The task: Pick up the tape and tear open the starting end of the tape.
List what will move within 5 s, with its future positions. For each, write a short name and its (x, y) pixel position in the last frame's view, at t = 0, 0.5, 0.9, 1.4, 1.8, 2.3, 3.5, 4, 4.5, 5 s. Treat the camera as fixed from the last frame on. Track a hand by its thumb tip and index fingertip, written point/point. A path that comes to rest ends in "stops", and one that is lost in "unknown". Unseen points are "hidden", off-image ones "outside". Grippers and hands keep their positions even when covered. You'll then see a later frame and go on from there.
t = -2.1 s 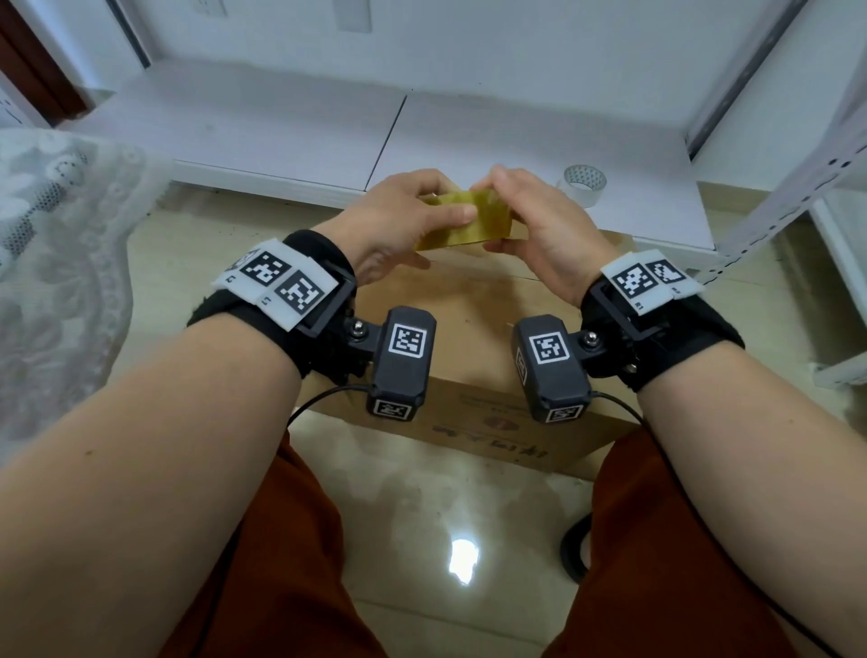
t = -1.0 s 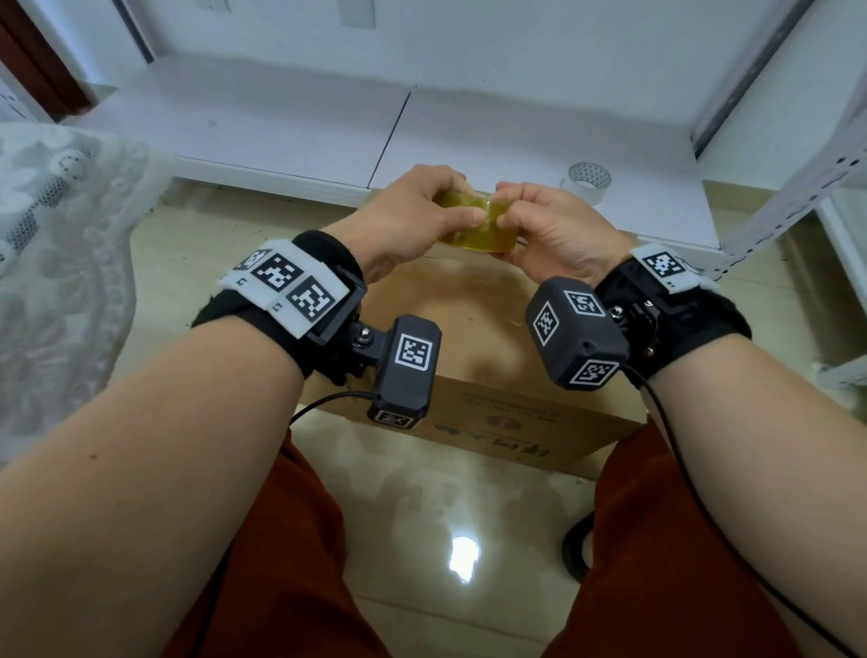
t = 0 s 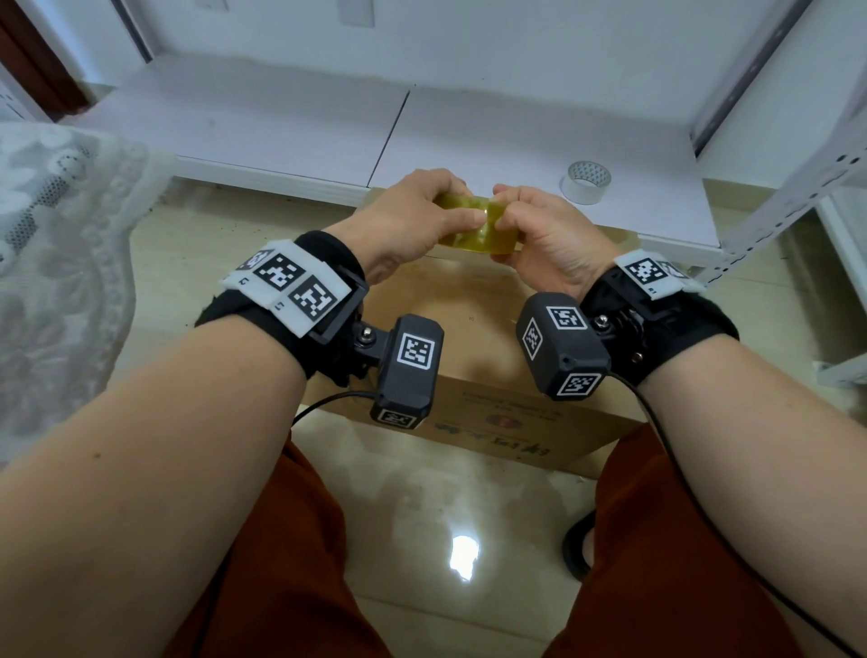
yellow packing tape roll: (478, 225) (476, 226) (478, 229) (459, 222) (462, 223) (465, 225) (466, 224) (467, 223) (465, 223) (468, 229)
left hand: (484, 216)/(480, 208) (483, 218)/(478, 210) (483, 220)/(479, 215) (463, 200)/(452, 207) (476, 206)/(456, 211) (476, 212)/(457, 215) (476, 208)/(459, 213) (477, 213)/(460, 214) (477, 209)/(459, 212) (479, 212)/(462, 219)
right hand: (492, 230)/(498, 211) (489, 236)/(488, 216) (491, 239)/(491, 218) (492, 221)/(508, 200) (482, 215)/(491, 214) (488, 220)/(487, 233) (485, 208)/(490, 221) (496, 212)/(501, 221) (496, 205)/(500, 214) (484, 194)/(501, 210)

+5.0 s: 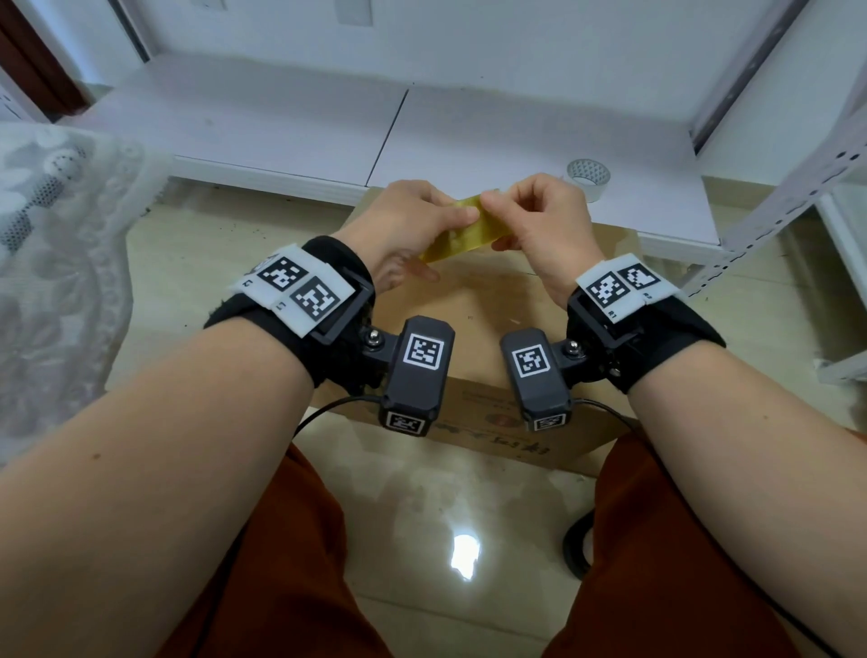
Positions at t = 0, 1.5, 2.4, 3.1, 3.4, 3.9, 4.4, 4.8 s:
yellow packing tape roll: (466, 228) (474, 226) (467, 241) (479, 254) stops
left hand: (477, 210)/(459, 218) (490, 208)/(477, 224) (489, 226)/(462, 233) (504, 242)/(473, 247) (505, 242)/(474, 247) (507, 247)/(475, 251) (502, 235)/(483, 252) (494, 207)/(499, 235)
right hand: (481, 193)/(499, 208) (500, 179)/(513, 190) (512, 287)/(520, 298) (502, 364)/(528, 346) (504, 365)/(522, 357) (497, 369)/(516, 358) (543, 240)/(533, 247) (471, 244)/(491, 235)

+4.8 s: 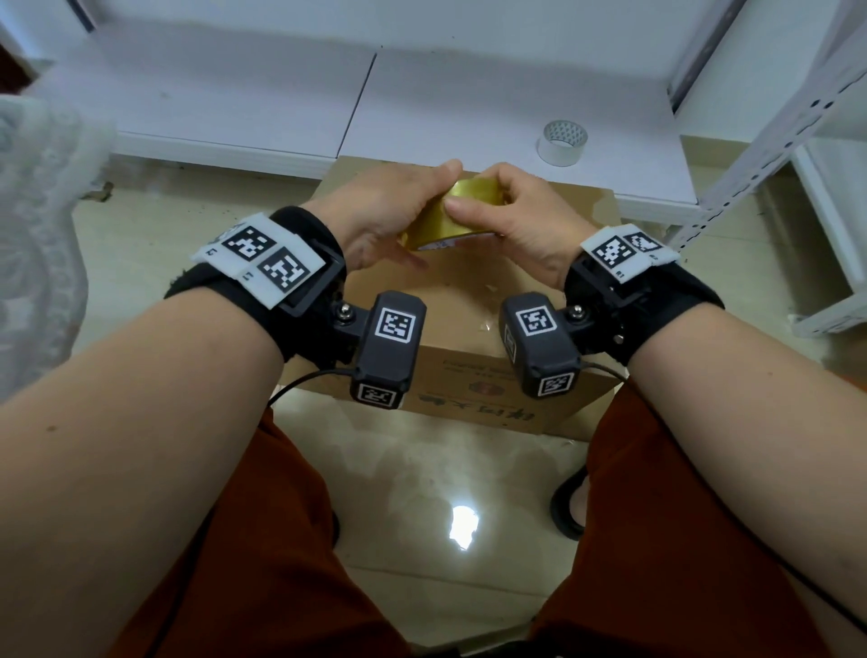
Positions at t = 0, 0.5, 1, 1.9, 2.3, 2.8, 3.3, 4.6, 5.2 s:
yellow packing tape roll: (455, 214) (452, 210) (450, 211) (449, 212) (445, 176) (447, 171) (447, 161) (443, 172) (450, 161)
left hand: (462, 165)/(470, 196) (460, 164)/(469, 192) (458, 161)/(463, 188) (461, 167)/(461, 199) (471, 116)/(432, 149) (453, 134)/(439, 148) (460, 134)/(453, 157) (446, 120)/(441, 142) (463, 143)/(453, 137)
right hand: (440, 205)/(462, 197) (447, 200)/(465, 195) (469, 183)/(464, 184) (451, 237)/(454, 209) (443, 201)/(447, 183) (435, 200)/(421, 188) (446, 190)/(434, 172) (431, 187)/(416, 185) (443, 180)/(430, 167)

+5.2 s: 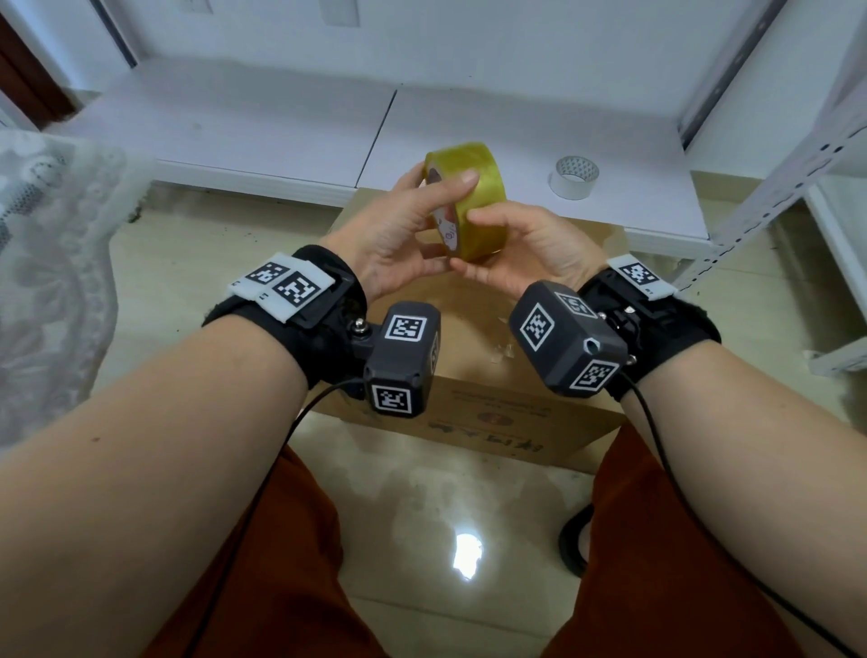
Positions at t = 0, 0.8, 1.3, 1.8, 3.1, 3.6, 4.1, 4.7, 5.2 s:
left hand: (479, 186)/(469, 177) (472, 184)/(464, 192) (474, 185)/(465, 193) (471, 183)/(464, 190) (471, 186)/(461, 189) (471, 185)/(462, 190) (472, 184)/(464, 189) (474, 221)/(479, 217) (475, 215)/(486, 208)
right hand: (459, 220)/(446, 206) (459, 208)/(445, 210) (463, 219)/(453, 210) (461, 217)/(453, 207) (467, 218)/(452, 206) (464, 221)/(451, 207) (466, 230)/(450, 208) (486, 189)/(450, 205) (493, 185)/(452, 201)

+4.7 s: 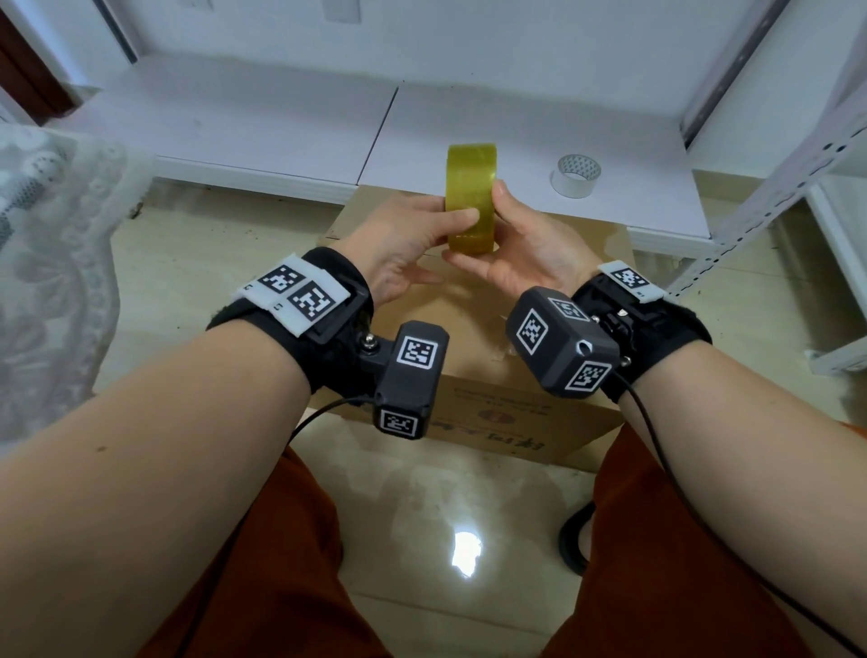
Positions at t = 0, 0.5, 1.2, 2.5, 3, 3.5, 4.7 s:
yellow packing tape roll: (471, 198) (474, 198) (478, 204) (523, 207) (497, 202) (474, 204) (492, 187)
left hand: (477, 219)/(482, 215) (478, 213)/(489, 205) (474, 226)/(493, 214) (541, 207)/(546, 198) (514, 201)/(527, 192) (488, 217)/(501, 195) (498, 207)/(496, 187)
right hand: (489, 187)/(454, 202) (496, 182)/(455, 199) (498, 182)/(450, 192) (573, 235)/(557, 217) (544, 190)/(541, 184) (486, 186)/(464, 195) (515, 154)/(469, 174)

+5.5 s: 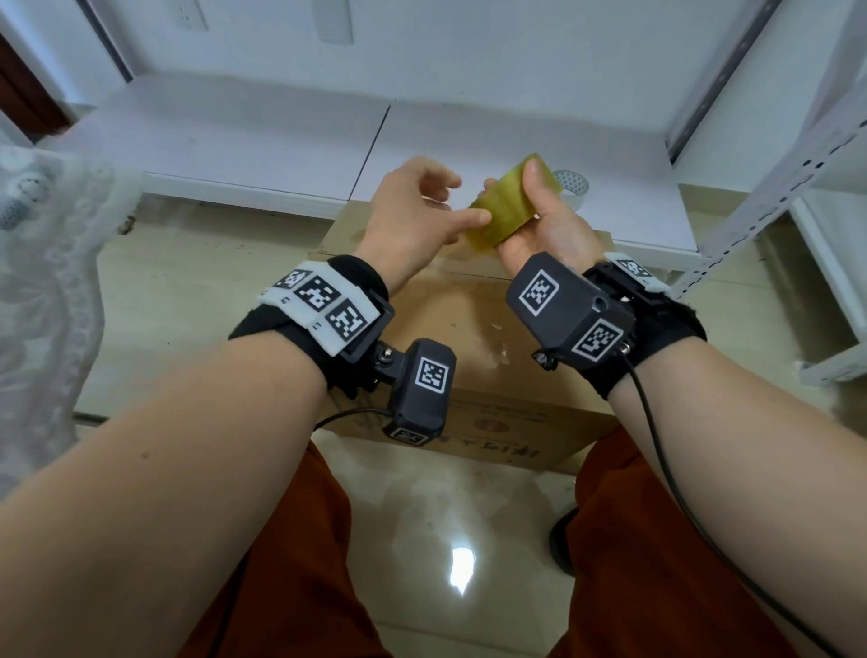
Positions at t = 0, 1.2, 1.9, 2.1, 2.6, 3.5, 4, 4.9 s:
left hand: (485, 214)/(466, 189) (462, 217)/(456, 227) (454, 239)/(458, 246) (459, 222)/(461, 232) (457, 221)/(457, 224) (462, 211)/(465, 217) (463, 208)/(469, 216) (452, 206)/(464, 213)
right hand: (524, 166)/(500, 184) (477, 199)/(485, 189) (473, 214)/(481, 198) (477, 210)/(487, 200) (480, 197)/(484, 193) (486, 194)/(488, 192) (496, 184)/(493, 188) (515, 187)/(502, 197)

